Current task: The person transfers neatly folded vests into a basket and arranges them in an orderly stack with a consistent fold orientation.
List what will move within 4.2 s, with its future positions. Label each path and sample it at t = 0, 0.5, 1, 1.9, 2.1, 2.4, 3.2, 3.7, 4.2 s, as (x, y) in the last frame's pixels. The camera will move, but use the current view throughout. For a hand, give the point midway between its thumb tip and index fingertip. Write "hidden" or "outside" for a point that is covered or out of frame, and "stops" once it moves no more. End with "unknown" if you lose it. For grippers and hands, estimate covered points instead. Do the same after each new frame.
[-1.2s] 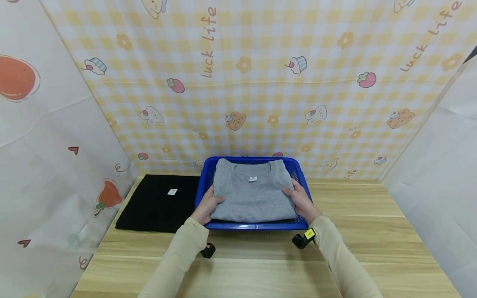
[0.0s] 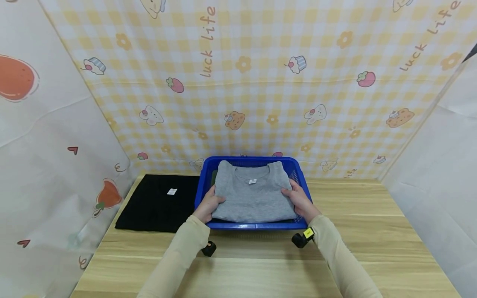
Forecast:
left hand: (219, 190) (220, 191) (220, 191) (219, 192) (218, 193) (218, 194) (218, 197) (217, 197) (214, 198)
right hand: (279, 184) (279, 184) (280, 184) (280, 186) (281, 186) (281, 187) (282, 189) (284, 190) (286, 191)

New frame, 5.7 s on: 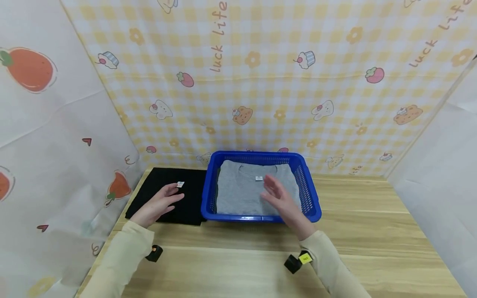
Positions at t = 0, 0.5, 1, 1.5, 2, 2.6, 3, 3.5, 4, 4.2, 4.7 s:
folded black vest: (173, 195) (173, 195) (173, 195) (172, 194) (172, 193) (172, 193) (169, 198) (166, 205) (165, 205) (164, 205) (160, 204)
left hand: (176, 190) (158, 189) (150, 188) (143, 190) (139, 192) (138, 190) (136, 194) (137, 200) stops
right hand: (261, 185) (199, 196) (174, 215) (188, 211) (193, 205) (197, 201) (197, 203) (197, 204) (190, 201) (188, 200) (184, 198)

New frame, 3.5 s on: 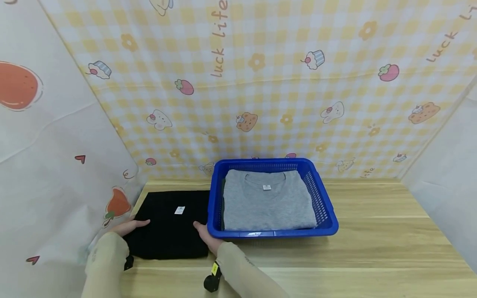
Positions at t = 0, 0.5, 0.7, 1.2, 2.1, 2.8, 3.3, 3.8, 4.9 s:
folded black vest: (170, 223) (168, 225) (167, 224) (163, 223) (158, 218) (180, 206) (196, 201) (217, 199) (256, 193)
left hand: (138, 217) (137, 218) (136, 218) (135, 216) (129, 210) (141, 197) (154, 193) (173, 190) (213, 183)
right hand: (202, 219) (195, 216) (193, 215) (188, 213) (181, 206) (214, 194) (235, 189) (254, 187) (292, 179)

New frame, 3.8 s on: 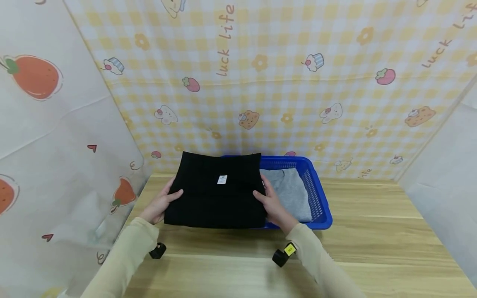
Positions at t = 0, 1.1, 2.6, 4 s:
folded black vest: (218, 190) (254, 186) (266, 188) (265, 193)
left hand: (177, 181) (214, 175) (230, 178) unknown
right hand: (253, 181) (289, 175) (297, 177) (296, 179)

